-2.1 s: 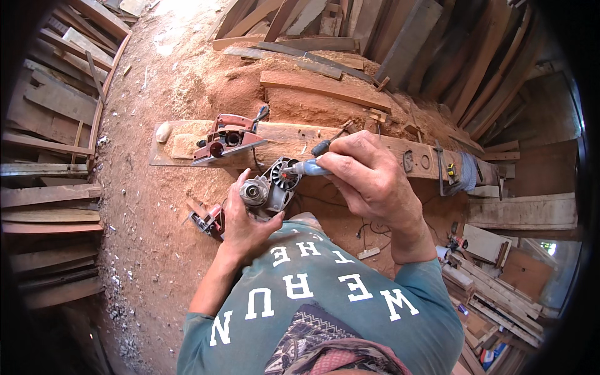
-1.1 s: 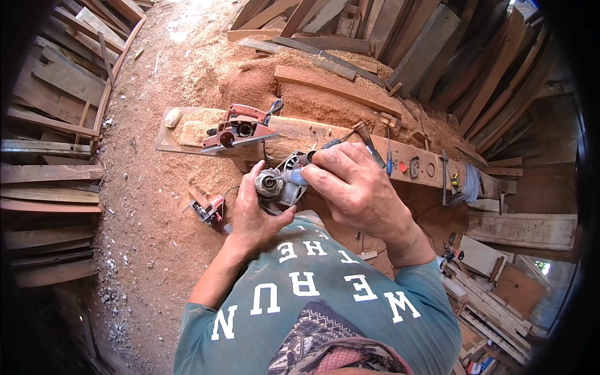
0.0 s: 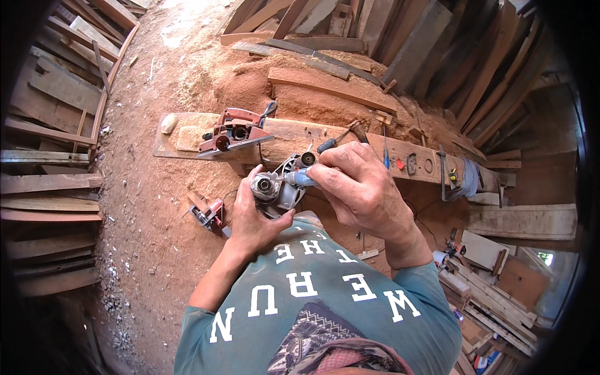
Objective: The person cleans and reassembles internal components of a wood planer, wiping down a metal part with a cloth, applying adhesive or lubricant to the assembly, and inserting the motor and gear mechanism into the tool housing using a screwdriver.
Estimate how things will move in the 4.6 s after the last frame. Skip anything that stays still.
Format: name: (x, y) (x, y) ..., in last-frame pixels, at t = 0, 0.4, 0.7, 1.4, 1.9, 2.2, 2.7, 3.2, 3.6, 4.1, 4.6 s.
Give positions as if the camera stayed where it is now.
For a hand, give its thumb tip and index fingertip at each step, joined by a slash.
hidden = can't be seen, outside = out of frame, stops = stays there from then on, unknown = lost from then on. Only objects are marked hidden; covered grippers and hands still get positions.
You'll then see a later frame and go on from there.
metal planer rotor and cutter drum assembly: (279, 185) (277, 184) (276, 184) (275, 185) (276, 187) (274, 188) (277, 191) (303, 189) (290, 188) (275, 188) (277, 180)
small blue glue bottle: (300, 178) (292, 183) (288, 187) (284, 185) (285, 180) (282, 189) (286, 191) (324, 191) (364, 154) (344, 158) (346, 150)
left hand: (290, 212)/(259, 166) (290, 212)/(259, 166) (291, 211)/(258, 165) (290, 211)/(258, 166) (290, 213)/(258, 167) (287, 214)/(255, 169) (289, 217)/(262, 173) (314, 214)/(286, 173) (302, 210)/(273, 181) (285, 208)/(261, 182) (289, 200)/(260, 170)
right hand: (325, 190)/(314, 173) (316, 197)/(304, 179) (312, 199)/(299, 184) (306, 200)/(296, 182) (308, 196)/(300, 178) (304, 207)/(295, 186) (303, 209)/(296, 189) (339, 204)/(333, 187) (360, 158)/(365, 150) (341, 159)/(346, 155) (304, 183)/(298, 161)

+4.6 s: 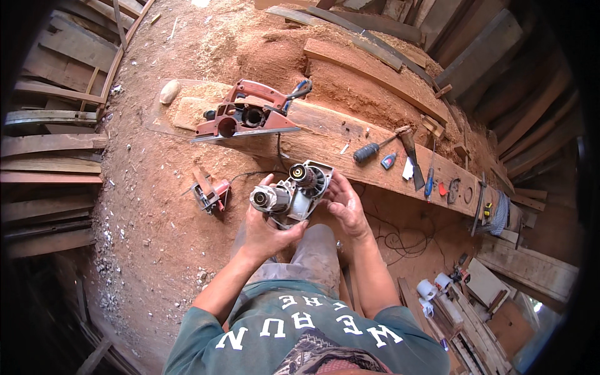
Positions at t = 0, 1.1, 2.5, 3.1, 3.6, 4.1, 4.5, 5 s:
metal planer rotor and cutter drum assembly: (294, 194) (294, 162) (302, 130) (264, 175) (220, 187) (210, 183) (208, 179) (200, 173)
left hand: (305, 225)/(273, 176) (310, 194)/(289, 154) (231, 162)/(228, 154) (253, 215)/(234, 166) (235, 207)/(214, 172) (219, 201)/(210, 170) (215, 194)/(209, 166) (220, 169)/(206, 145)
right hand: (330, 205)/(327, 169) (287, 142)/(332, 146) (286, 142)/(323, 125) (267, 189)/(253, 172) (227, 200)/(220, 184) (217, 197)/(216, 192) (256, 156)/(245, 138) (304, 169)/(305, 169)

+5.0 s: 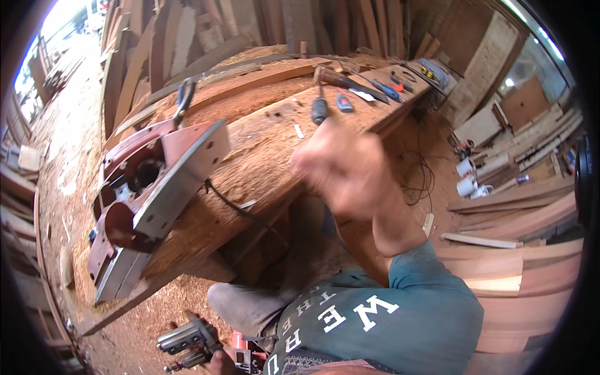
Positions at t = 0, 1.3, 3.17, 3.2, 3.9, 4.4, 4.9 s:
metal planer rotor and cutter drum assembly: (190, 344) (86, 330) (72, 304) stops
clear tester screwdriver with red cap: (415, 81) (415, 81) (187, 238) (185, 238) (180, 232) (178, 234) (176, 234)
left hand: (204, 318)/(164, 306) (117, 283)/(92, 270) (106, 330)/(65, 282) stops
right hand: (299, 169)/(300, 162) (402, 104)/(402, 101) (184, 250)/(165, 233) (184, 249)/(164, 233) (186, 243)/(165, 226) stops

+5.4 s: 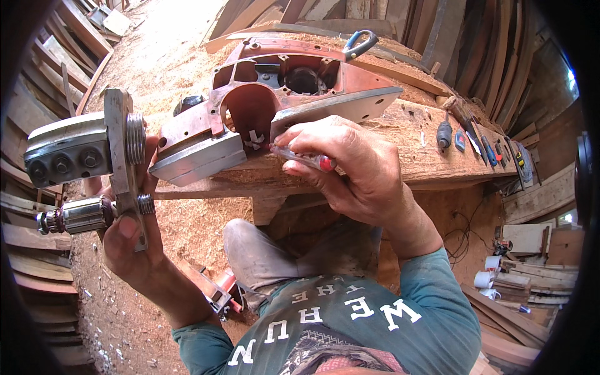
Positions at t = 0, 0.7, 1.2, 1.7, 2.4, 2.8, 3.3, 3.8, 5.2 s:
metal planer rotor and cutter drum assembly: (97, 170) (95, 170) (74, 225) (136, 160) (346, 117) (392, 87) (422, 93) (430, 76) (289, 0)
clear tester screwdriver with red cap: (301, 157) (346, 166) (417, 126) (397, 142) stops
left hand: (128, 211)/(98, 143) (123, 215)/(93, 149) (101, 266)/(77, 208) (188, 254)/(124, 111) (382, 205)/(275, 43) (425, 173)/(336, 37) (415, 193)/(340, 55) (235, 192)/(231, 112) (126, 88)/(123, 44)
right hand: (291, 170)/(294, 144) (338, 181)/(364, 154) (415, 147)/(410, 134) (382, 192)/(377, 113) (385, 183)/(357, 108) (435, 147)/(391, 86) (475, 146)/(420, 75) (481, 92)/(436, 41) (318, 9)/outside

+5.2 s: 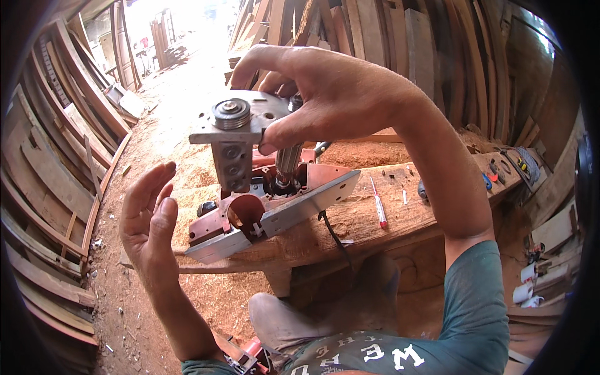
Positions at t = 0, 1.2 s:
metal planer rotor and cutter drum assembly: (255, 136) (244, 170)
left hand: (166, 201)/(156, 166) (201, 214)/(176, 163)
right hand: (274, 139)/(244, 83) (276, 174)/(232, 111)

